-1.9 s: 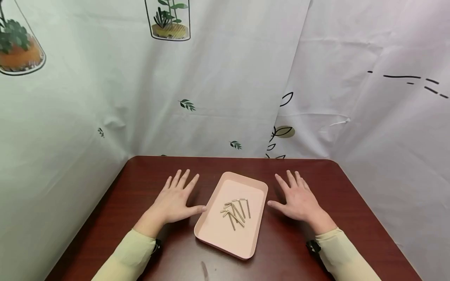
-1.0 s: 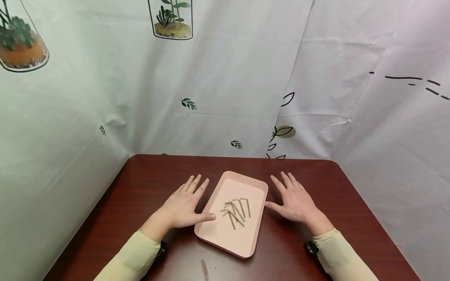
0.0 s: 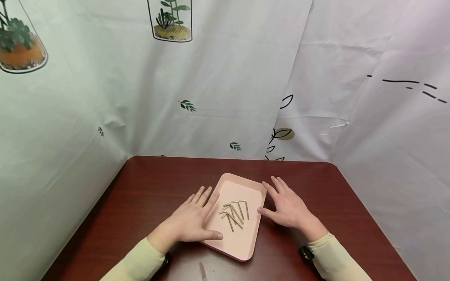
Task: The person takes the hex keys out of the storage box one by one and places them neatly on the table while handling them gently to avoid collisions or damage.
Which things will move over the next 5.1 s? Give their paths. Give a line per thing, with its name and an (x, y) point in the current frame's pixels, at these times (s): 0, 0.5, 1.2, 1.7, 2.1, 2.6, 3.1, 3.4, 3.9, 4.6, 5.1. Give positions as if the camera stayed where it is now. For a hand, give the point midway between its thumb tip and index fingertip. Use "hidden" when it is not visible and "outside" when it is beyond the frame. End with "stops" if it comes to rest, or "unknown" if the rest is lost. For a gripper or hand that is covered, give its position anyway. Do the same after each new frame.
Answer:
left hand: (217, 215) (218, 220) (218, 224) stops

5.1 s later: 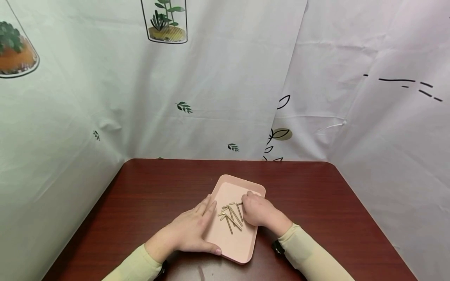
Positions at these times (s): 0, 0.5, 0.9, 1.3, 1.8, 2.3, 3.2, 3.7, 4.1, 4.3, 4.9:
gold L-shaped hex key: (243, 205) (243, 205) (242, 206) (242, 207) (242, 205) (244, 202) (249, 195) (258, 188) (266, 184) (270, 182) (276, 181)
right hand: (244, 211) (243, 210) (242, 209) (242, 210) (243, 209) (243, 208) (249, 201) (257, 193) (265, 188) (270, 187) (275, 185)

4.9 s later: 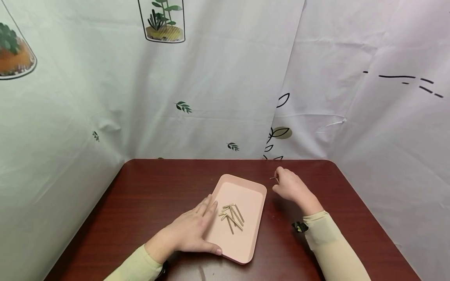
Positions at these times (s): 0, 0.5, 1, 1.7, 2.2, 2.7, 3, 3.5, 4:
gold L-shaped hex key: (276, 180) (279, 181) (277, 184) (276, 187) stops
right hand: (276, 184) (279, 185) (278, 189) (278, 192) stops

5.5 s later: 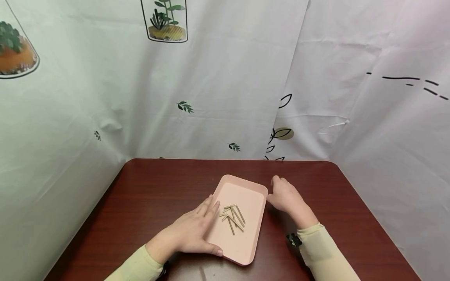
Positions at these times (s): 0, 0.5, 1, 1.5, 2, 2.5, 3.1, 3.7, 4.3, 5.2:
right hand: (270, 194) (261, 195) (250, 201) (242, 207) (240, 211) (240, 215) stops

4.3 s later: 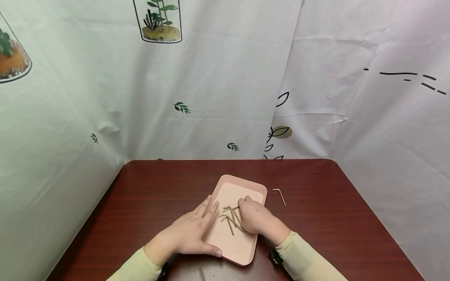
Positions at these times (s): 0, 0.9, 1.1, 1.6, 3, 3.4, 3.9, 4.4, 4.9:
gold L-shaped hex key: (239, 208) (239, 209) (239, 208) (238, 207) (244, 197) (246, 194) (253, 189) (263, 184) (271, 183)
right hand: (240, 218) (241, 217) (241, 216) (240, 216) (245, 206) (248, 203) (254, 197) (263, 191) (270, 190)

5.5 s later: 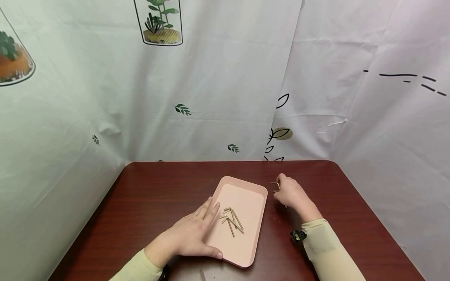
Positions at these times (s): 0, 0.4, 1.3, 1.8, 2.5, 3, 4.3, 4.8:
gold L-shaped hex key: (278, 185) (282, 186) (287, 189) (288, 190) (288, 190) (287, 190) hidden hidden
right hand: (276, 191) (281, 192) (288, 196) (290, 196) (289, 195) (289, 195) (279, 188) (274, 186)

